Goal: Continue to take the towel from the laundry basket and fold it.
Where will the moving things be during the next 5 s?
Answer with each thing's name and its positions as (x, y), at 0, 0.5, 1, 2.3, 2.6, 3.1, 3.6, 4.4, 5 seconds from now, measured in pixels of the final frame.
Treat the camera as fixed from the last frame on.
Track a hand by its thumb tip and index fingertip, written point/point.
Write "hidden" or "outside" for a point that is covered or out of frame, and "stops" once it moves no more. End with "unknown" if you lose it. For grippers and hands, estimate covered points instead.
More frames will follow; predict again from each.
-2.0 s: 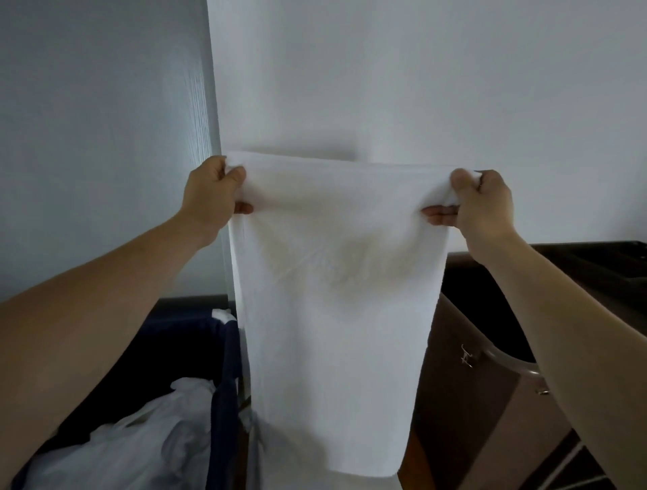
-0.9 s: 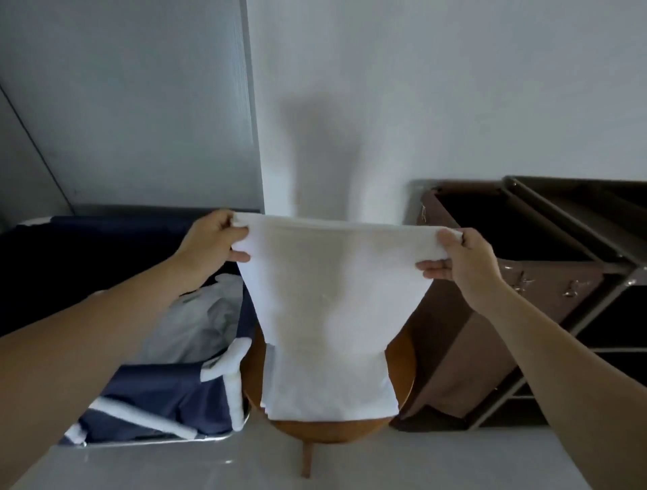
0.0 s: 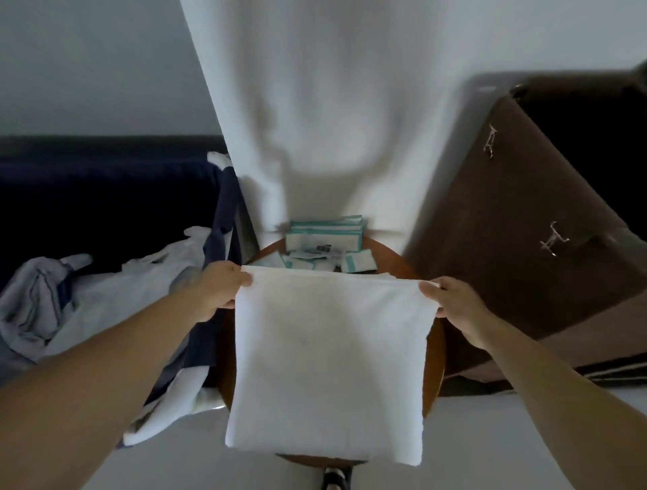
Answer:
white folded towel: (329, 364) (330, 360) (329, 352) (327, 355) (328, 354) (328, 354) (332, 353) (330, 350) (325, 363)
left hand: (250, 280)/(249, 276) (271, 281)/(271, 282) (279, 275)/(269, 276) (255, 405)/(245, 395) (264, 396)/(252, 403) (265, 393)/(254, 406) (266, 401)/(268, 395) (266, 379)/(252, 380) (297, 286)/(282, 259)
right hand: (420, 283)/(419, 291) (390, 291)/(390, 294) (382, 281)/(395, 284) (412, 383)/(420, 396) (398, 383)/(426, 391) (390, 377)/(421, 395) (397, 365)/(408, 367) (388, 369)/(405, 378) (330, 292)/(348, 269)

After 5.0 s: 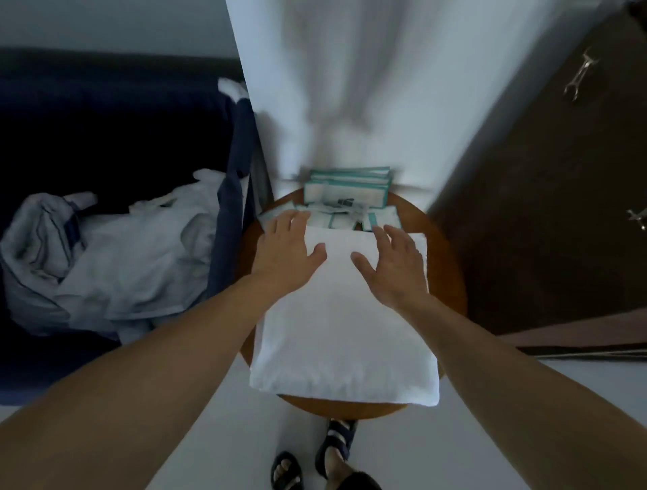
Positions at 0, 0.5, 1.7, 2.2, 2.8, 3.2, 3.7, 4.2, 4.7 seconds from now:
white crumpled towel: hidden hidden (102, 229) outside (349, 121) (362, 301) (449, 160) (462, 235) (473, 230)
left hand: (321, 242)/(304, 211) (130, 189)/(106, 163) (85, 214)/(101, 178) outside outside (394, 213)/(456, 98) outside outside outside
right hand: (356, 251)/(377, 225) (196, 181)/(211, 146) (119, 189)/(119, 191) outside outside (447, 100)/(425, 71) outside outside unknown

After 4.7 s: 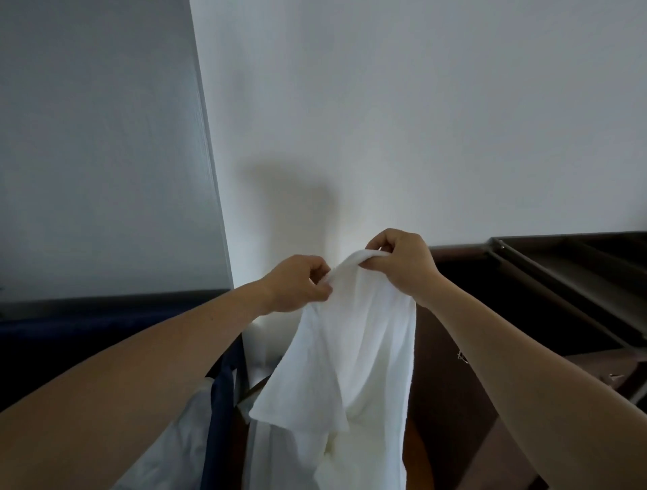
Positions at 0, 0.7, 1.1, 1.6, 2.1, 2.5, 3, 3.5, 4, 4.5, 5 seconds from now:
white crumpled towel: (349, 374) (325, 421) (335, 386) (343, 377) (340, 392) (325, 362) (324, 391) (331, 359) (329, 359) (349, 388) (328, 352)
left hand: (329, 290)/(327, 287) (304, 312)/(310, 316) (284, 300)/(283, 301) (268, 280)/(257, 295) (342, 282)/(323, 284) (299, 195)/(276, 212) (340, 287)/(333, 285) (295, 215)/(280, 217) (337, 209)/(317, 230) (367, 294)/(360, 281) (294, 207)/(286, 221)
right hand: (357, 261)/(367, 256) (353, 274)/(360, 276) (352, 264)/(355, 274) (398, 252)/(391, 262) (323, 270)/(324, 275) (351, 321)/(358, 324) (341, 269)/(334, 260) (412, 288)/(405, 295) (381, 280)/(385, 291) (372, 266)/(358, 269) (412, 288)/(413, 302)

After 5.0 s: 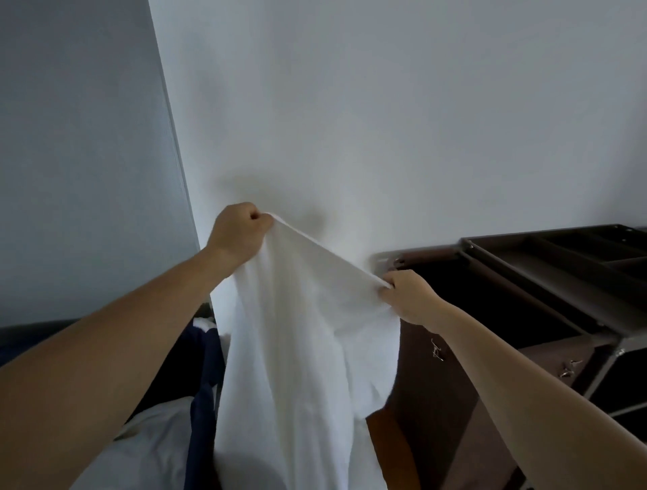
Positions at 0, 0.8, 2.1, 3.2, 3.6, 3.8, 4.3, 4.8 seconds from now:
white crumpled towel: (303, 359) (313, 363) (315, 394) (322, 300) (317, 322) (310, 326) (305, 326) (319, 331)
left hand: (264, 217)/(257, 232) (310, 259)/(293, 267) (325, 267)/(332, 266) (284, 132)/(279, 131) (264, 154)/(262, 156) (274, 148)/(274, 151) (261, 154)/(258, 154) (215, 178)/(213, 182)
right hand: (383, 291)/(384, 304) (381, 250)/(387, 269) (333, 258)/(338, 269) (325, 184)/(333, 190) (325, 243)/(343, 234) (314, 257)/(328, 266) (346, 289)/(360, 301) (378, 253)/(385, 261)

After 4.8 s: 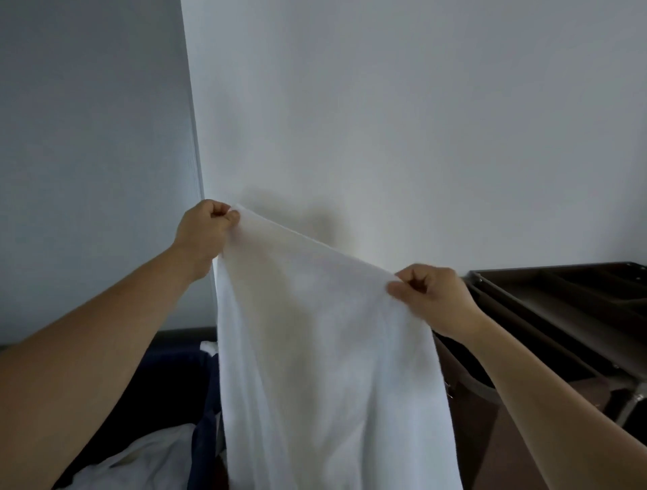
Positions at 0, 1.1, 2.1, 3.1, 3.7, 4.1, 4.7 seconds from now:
white crumpled towel: (329, 364) (326, 400) (327, 370) (301, 373) (318, 378) (332, 393) (295, 373)
left hand: (237, 211)/(234, 215) (350, 294)/(339, 304) (283, 220)/(270, 236) (315, 229)/(301, 244) (307, 243)/(290, 258) (343, 297)/(336, 268) (303, 226)/(291, 236)
right hand: (388, 287)/(395, 296) (338, 288)/(351, 282) (386, 310)/(396, 320) (344, 283)/(336, 276) (368, 283)/(363, 287) (348, 279)/(343, 279) (350, 328)/(352, 308)

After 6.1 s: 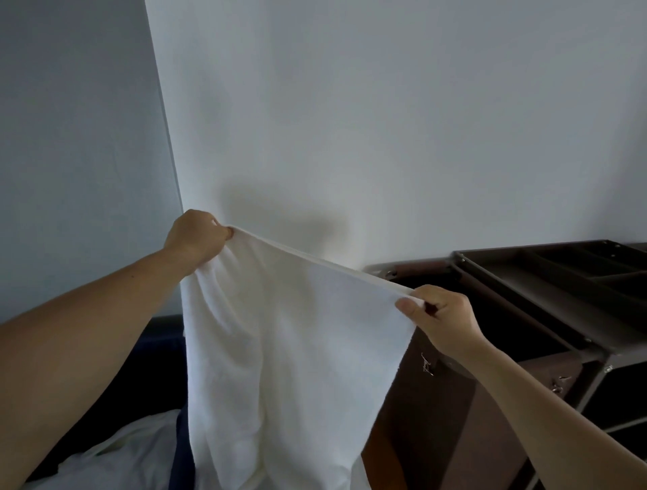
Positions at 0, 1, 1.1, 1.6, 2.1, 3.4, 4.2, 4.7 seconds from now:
white crumpled towel: (288, 359) (308, 411) (304, 417) (298, 416) (287, 405) (288, 325) stops
left hand: (229, 228)/(215, 244) (263, 282)/(266, 289) (280, 289)/(280, 294) (311, 289)/(308, 292) (309, 272)/(304, 271) (254, 161)/(260, 156) (161, 187)/(166, 183) (159, 185)/(163, 184)
right hand: (398, 301)/(401, 308) (351, 300)/(356, 302) (336, 300)/(342, 304) (311, 291)/(305, 301) (329, 268)/(301, 285) (371, 334)/(380, 327) (379, 195)/(389, 208) (380, 182)/(382, 192)

